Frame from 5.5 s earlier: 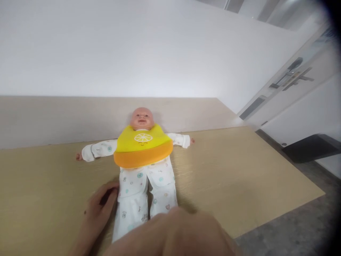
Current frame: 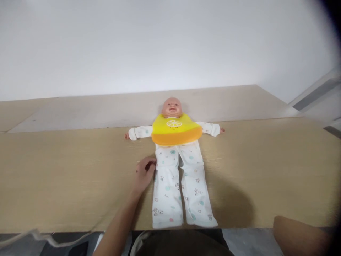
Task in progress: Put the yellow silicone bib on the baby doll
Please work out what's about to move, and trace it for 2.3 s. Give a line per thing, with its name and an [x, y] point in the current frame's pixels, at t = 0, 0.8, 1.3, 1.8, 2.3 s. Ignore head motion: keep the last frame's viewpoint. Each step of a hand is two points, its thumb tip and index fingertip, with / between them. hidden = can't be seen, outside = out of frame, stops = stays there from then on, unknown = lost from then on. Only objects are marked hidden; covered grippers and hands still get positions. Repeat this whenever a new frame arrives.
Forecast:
left hand: [152, 165]/[157, 163] [149, 160]/[152, 159] [147, 114]/[147, 112] [161, 105]/[165, 111] [161, 102]/[168, 106]

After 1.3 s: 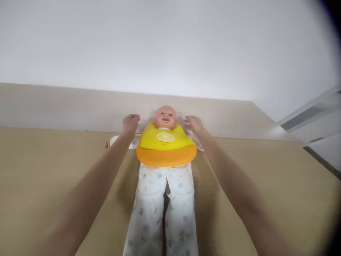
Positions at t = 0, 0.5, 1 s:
yellow silicone bib: [166, 145] [166, 146] [166, 153]
baby doll in white pajamas: [166, 169] [165, 172] [164, 183]
left hand: [139, 119]/[139, 118] [155, 112]/[159, 118] [155, 109]/[162, 114]
right hand: [186, 118]/[186, 118] [175, 115]/[172, 117] [183, 113]/[179, 113]

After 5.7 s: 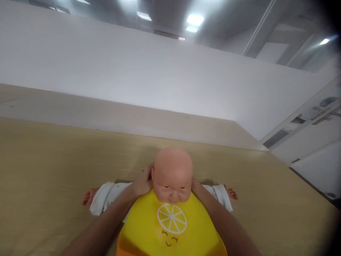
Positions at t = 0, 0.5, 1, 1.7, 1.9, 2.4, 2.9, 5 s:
yellow silicone bib: [170, 232] [171, 230] [167, 225] [167, 224] [167, 223] [168, 221] [166, 218] outside
baby doll in white pajamas: [172, 196] [173, 194] [169, 184] [169, 182] [168, 182] [168, 181] [167, 182] outside
left hand: [162, 178]/[166, 170] [158, 169]/[166, 167] [156, 165]/[160, 156] [154, 165]/[161, 159] [154, 167]/[161, 159] [154, 168]/[161, 161] [147, 162]/[144, 154] unknown

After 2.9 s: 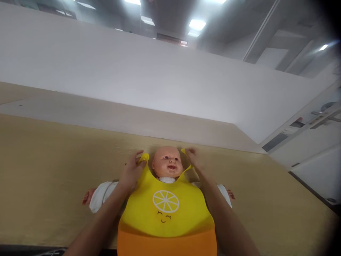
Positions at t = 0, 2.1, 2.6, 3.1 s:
yellow silicone bib: [165, 215] [288, 251] stops
baby doll in white pajamas: [167, 180] outside outside outside
right hand: [186, 149]/[186, 152] outside outside outside/[210, 252]

